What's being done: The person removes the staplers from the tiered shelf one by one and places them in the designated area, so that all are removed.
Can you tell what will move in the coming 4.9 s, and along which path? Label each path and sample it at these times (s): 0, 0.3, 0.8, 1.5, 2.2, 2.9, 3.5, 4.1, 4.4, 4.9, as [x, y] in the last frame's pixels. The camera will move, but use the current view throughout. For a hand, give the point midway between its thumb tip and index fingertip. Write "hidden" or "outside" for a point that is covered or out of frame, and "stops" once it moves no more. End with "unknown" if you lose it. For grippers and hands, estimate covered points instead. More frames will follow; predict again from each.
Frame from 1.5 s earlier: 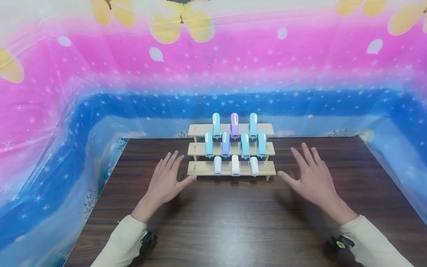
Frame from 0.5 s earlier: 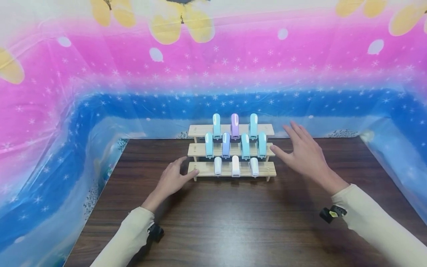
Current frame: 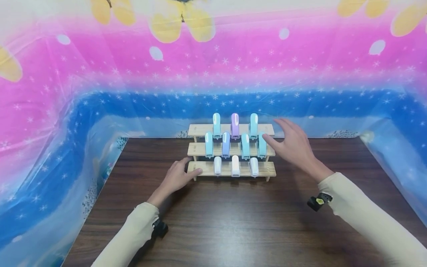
light teal mini stapler: [254, 125] [254, 125] [254, 125] [254, 124] [254, 124] [257, 115] [267, 117] [280, 127] [289, 132] [292, 143]
right hand: [260, 127] [256, 123] [248, 124] [245, 126] [246, 125] [249, 116] [258, 119] [271, 127] [279, 132] [284, 140]

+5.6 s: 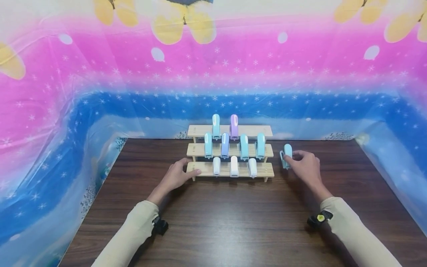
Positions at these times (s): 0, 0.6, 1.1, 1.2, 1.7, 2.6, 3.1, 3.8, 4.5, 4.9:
right hand: [281, 153] [280, 159] [280, 160] [280, 161] [283, 151] [266, 132] [254, 128] [235, 127] [227, 129] [227, 129]

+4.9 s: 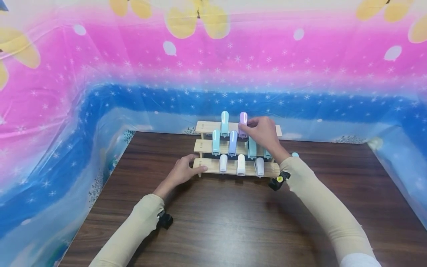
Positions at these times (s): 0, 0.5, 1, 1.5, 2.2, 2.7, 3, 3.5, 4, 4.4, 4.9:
purple mini stapler: [244, 125] [245, 123] [248, 119] [258, 117] [287, 122] [303, 132] [310, 140] [309, 153] [307, 162] stops
right hand: [236, 127] [238, 125] [240, 121] [249, 120] [277, 123] [294, 132] [300, 139] [302, 151] [300, 159] [300, 162] [302, 159]

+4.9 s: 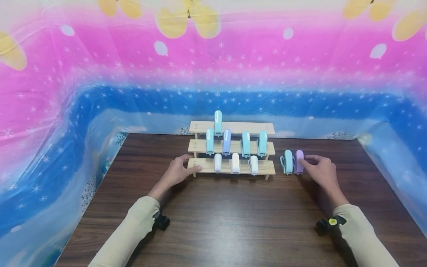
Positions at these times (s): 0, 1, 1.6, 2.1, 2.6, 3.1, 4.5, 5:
right hand: [295, 156] [285, 139] [266, 129] [249, 125] [234, 124] [221, 123] [212, 126] [213, 125]

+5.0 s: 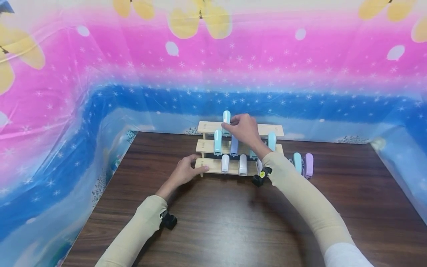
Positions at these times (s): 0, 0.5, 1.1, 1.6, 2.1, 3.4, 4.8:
light teal mini stapler: [226, 122] [228, 120] [231, 115] [240, 115] [251, 116] [282, 119] [309, 137]
right hand: [221, 125] [222, 123] [225, 117] [234, 117] [244, 118] [273, 120] [301, 136]

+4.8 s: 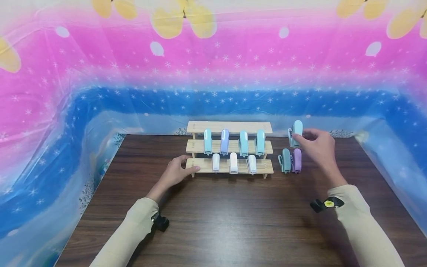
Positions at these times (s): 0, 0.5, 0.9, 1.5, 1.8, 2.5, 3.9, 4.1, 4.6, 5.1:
light teal mini stapler: [296, 133] [304, 140] [309, 146] [310, 154] [309, 158] [307, 161] stops
right hand: [288, 133] [297, 139] [303, 144] [304, 151] [302, 155] [300, 158] [300, 143] [294, 142] [277, 142] [261, 142]

